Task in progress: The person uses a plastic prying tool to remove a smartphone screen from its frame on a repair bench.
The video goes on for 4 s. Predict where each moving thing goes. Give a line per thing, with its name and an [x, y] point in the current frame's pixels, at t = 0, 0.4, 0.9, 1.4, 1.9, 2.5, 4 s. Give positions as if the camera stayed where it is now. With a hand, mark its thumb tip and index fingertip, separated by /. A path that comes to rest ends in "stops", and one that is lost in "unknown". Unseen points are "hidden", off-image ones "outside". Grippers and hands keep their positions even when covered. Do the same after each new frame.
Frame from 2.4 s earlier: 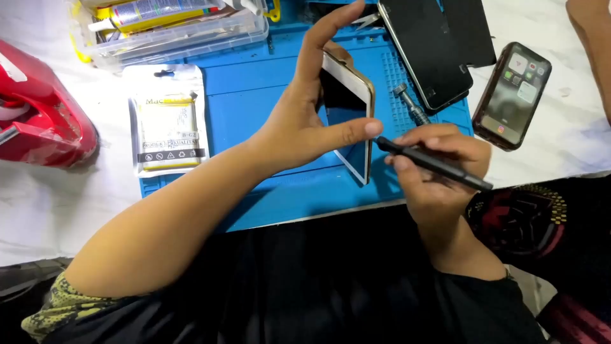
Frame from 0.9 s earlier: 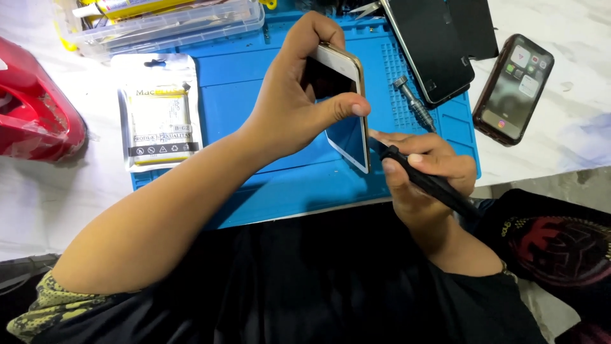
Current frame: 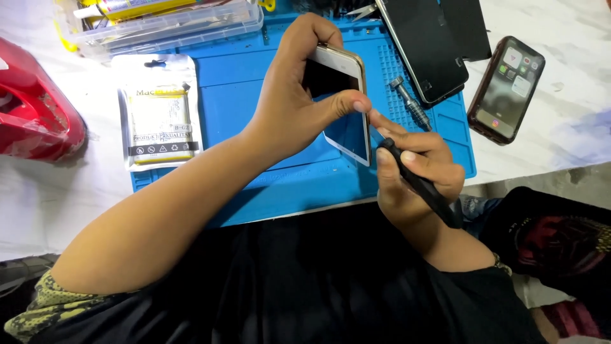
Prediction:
white and gold smartphone: [342, 100] [340, 94] [339, 94] [320, 87] [320, 92] [319, 93] [318, 87]
black prying tool: [420, 184] [412, 179] [413, 178] [409, 182] [414, 178] [409, 174] [397, 178]
left hand: [372, 108]/[335, 53] [370, 100]/[335, 44] [369, 95]/[335, 47] [335, 72]/[310, 34] [336, 78]/[309, 40] [338, 76]/[311, 39] [343, 74]/[310, 35]
right hand: [379, 157]/[409, 154] [373, 148]/[401, 150] [377, 151]/[404, 153] [365, 161]/[390, 162] [369, 163]/[405, 154] [366, 159]/[401, 152] [357, 152]/[387, 151]

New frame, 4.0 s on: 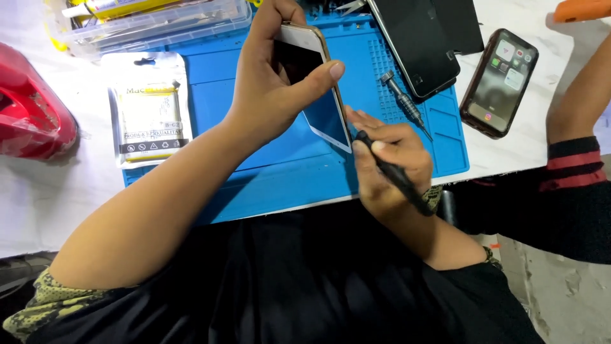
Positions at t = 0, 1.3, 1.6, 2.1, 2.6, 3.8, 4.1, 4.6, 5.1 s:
white and gold smartphone: [313, 84] [318, 103] [333, 111] [351, 131] [356, 134] [361, 122] [364, 125] [363, 119] [362, 117]
black prying tool: [392, 173] [406, 171] [441, 181] [476, 196] [485, 205] [505, 134] [502, 133] [475, 198] [474, 184]
left hand: [338, 71]/[305, 32] [343, 114]/[314, 54] [367, 138]/[339, 73] [377, 158]/[372, 85] [380, 157]/[379, 95] [384, 144]/[372, 92] [389, 145]/[380, 87] [381, 139]/[370, 88] [382, 135]/[367, 89]
right hand: [353, 148]/[383, 147] [373, 160]/[405, 152] [396, 169]/[452, 156] [419, 181]/[472, 159] [416, 187]/[459, 166] [431, 142]/[478, 112] [431, 141]/[480, 109] [405, 167]/[421, 154] [396, 154]/[415, 145]

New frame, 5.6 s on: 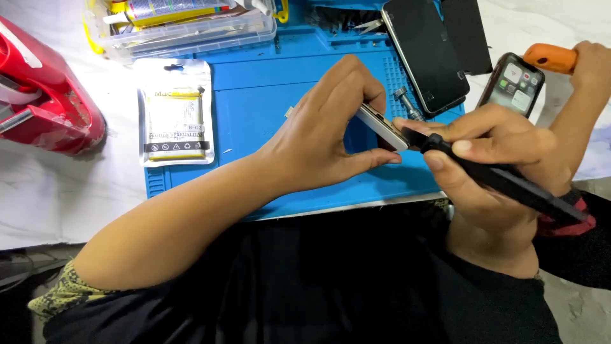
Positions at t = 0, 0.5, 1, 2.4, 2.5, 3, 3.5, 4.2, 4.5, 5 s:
white and gold smartphone: [372, 132] [369, 128] [371, 127] [351, 119] [350, 118] [355, 123] [359, 120] [358, 121] [358, 122] [353, 118]
black prying tool: [495, 177] [430, 212] [510, 161] [518, 161] [517, 155] [504, 164] [505, 173] [473, 175] [450, 179] [442, 176]
left hand: [398, 157]/[377, 109] [387, 140]/[375, 101] [394, 150]/[375, 104] [381, 129]/[359, 96] [380, 124]/[357, 95] [381, 126]/[363, 102] [392, 129]/[361, 98] [394, 133]/[360, 104] [391, 129]/[360, 104] [389, 132]/[356, 94]
right hand: [433, 162]/[464, 141] [397, 161]/[411, 174] [433, 145]/[458, 123] [424, 152]/[444, 133] [422, 156]/[440, 139] [402, 159]/[435, 137] [407, 153]/[437, 138] [404, 155]/[436, 142] [397, 160]/[431, 150] [394, 149]/[420, 143]

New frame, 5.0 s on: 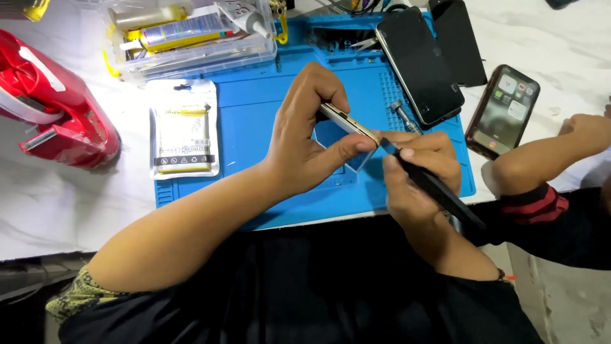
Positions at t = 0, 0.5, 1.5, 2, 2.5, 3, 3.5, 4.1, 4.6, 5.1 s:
white and gold smartphone: [342, 132] [337, 131] [340, 129] [347, 135] [347, 132] [349, 128] [332, 120] [344, 133] [342, 137] [344, 139]
black prying tool: [432, 184] [442, 192] [455, 172] [476, 155] [460, 177] [467, 170] [395, 173] [457, 170] [451, 168] [461, 151]
left hand: [375, 144]/[344, 110] [363, 127]/[332, 99] [362, 129]/[335, 102] [372, 141]/[348, 120] [375, 138]/[347, 118] [374, 127]/[346, 110] [346, 97]/[326, 81] [356, 123]/[341, 98] [357, 128]/[342, 104] [364, 138]/[344, 111]
right hand: [386, 159]/[410, 153] [390, 169]/[420, 152] [386, 154]/[405, 138] [399, 154]/[414, 136] [385, 157]/[403, 148] [388, 151]/[406, 137] [357, 146]/[364, 134] [386, 155]/[406, 137] [376, 153]/[392, 139] [384, 153]/[402, 140]

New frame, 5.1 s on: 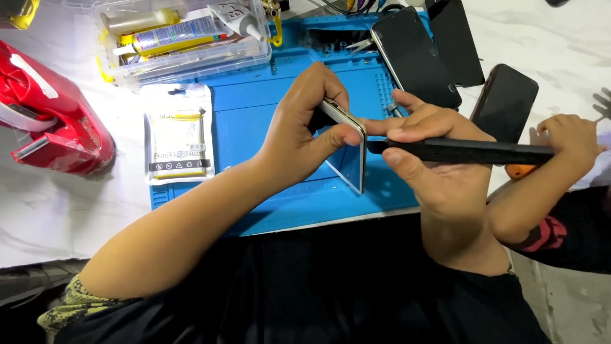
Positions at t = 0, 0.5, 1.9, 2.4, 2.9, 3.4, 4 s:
black prying tool: [460, 151] [467, 180] [438, 182] [416, 193] [439, 164] [426, 190] [421, 196]
left hand: [362, 139]/[343, 112] [369, 150]/[347, 121] [362, 131]/[341, 105] [356, 116]/[333, 97] stops
right hand: [383, 154]/[401, 140] [383, 167]/[404, 163] [376, 167]/[389, 163] [368, 163]/[379, 163] [378, 156]/[393, 144] [373, 164]/[387, 158] [374, 174]/[386, 168]

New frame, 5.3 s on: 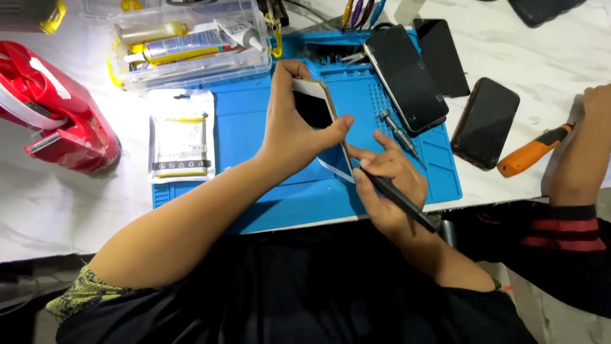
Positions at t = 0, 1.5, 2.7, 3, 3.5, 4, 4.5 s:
black prying tool: [396, 196] [412, 169] [422, 171] [414, 166] [409, 171] stops
left hand: [346, 119]/[310, 76] [351, 121]/[316, 84] [369, 149]/[325, 97] [355, 136]/[319, 85] [334, 134]/[318, 83] [334, 135]/[316, 84] [356, 141]/[317, 85]
right hand: [355, 174]/[364, 173] [359, 164]/[373, 154] [368, 168]/[376, 164] [364, 166]/[373, 156] [358, 176]/[368, 167] [353, 178]/[365, 169] [355, 171]/[366, 160]

